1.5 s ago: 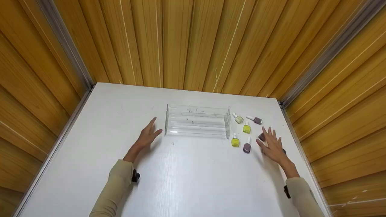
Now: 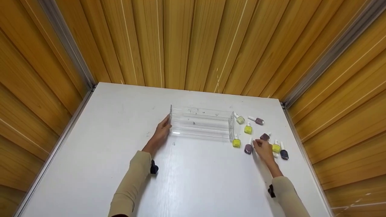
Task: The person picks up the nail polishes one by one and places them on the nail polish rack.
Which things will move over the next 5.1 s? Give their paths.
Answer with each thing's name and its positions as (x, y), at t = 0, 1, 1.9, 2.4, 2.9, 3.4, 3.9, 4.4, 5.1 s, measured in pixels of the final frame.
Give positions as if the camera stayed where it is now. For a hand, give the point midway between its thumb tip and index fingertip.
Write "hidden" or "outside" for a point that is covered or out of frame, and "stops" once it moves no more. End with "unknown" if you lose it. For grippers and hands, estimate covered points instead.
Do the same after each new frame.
mauve nail polish bottle: (249, 148) (250, 148) (250, 139) (246, 130) (236, 123) (228, 118) (214, 113) (206, 110) (192, 108)
right hand: (258, 143) (254, 141) (255, 133) (251, 126) (242, 120) (232, 115) (219, 109) (211, 106) (196, 104)

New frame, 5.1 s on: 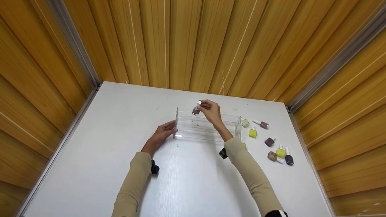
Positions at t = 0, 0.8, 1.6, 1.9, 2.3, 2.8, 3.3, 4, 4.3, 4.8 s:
mauve nail polish bottle: (197, 110) (188, 112) stops
right hand: (201, 107) (191, 110) (194, 111) (209, 108) (243, 107) (263, 116) (264, 118) (261, 124) stops

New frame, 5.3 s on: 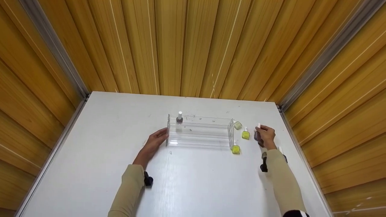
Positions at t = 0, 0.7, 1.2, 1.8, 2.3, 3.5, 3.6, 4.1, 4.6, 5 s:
mauve nail polish bottle: (257, 134) (259, 133) (258, 129) (246, 123) (237, 124) (208, 126) (207, 126) (196, 125) (187, 125) (182, 126)
right hand: (262, 129) (264, 128) (264, 123) (252, 119) (242, 119) (213, 123) (211, 123) (199, 122) (190, 122) (185, 124)

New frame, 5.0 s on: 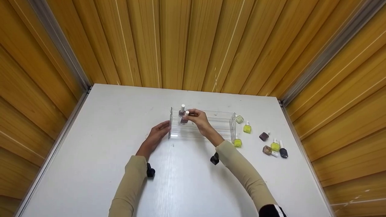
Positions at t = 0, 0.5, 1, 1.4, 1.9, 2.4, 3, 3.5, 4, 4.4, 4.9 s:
right hand: (188, 117) (186, 120) (184, 123) (188, 123) (230, 118) (278, 132) (289, 149) (287, 150) (289, 149) (290, 148) (288, 144)

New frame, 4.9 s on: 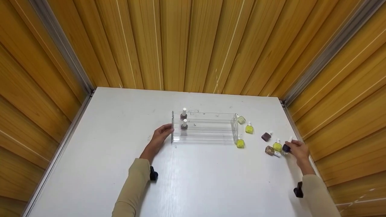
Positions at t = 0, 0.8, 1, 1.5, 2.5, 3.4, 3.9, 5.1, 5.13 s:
dark navy nail polish bottle: (287, 146) (259, 135) (252, 134) (241, 131) (216, 130) (204, 129) (199, 131) (184, 134) (184, 134)
right hand: (291, 144) (264, 130) (258, 130) (245, 129) (219, 129) (207, 128) (202, 129) (188, 134) (188, 134)

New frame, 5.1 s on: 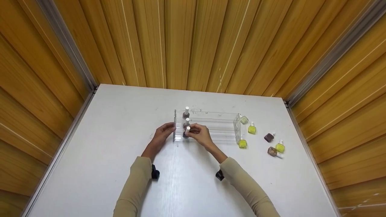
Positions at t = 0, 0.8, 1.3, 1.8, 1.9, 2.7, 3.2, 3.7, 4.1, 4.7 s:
right hand: (190, 133) (187, 135) (204, 133) (244, 119) (249, 119) (247, 138) (245, 139) (248, 138) (251, 138) (253, 135)

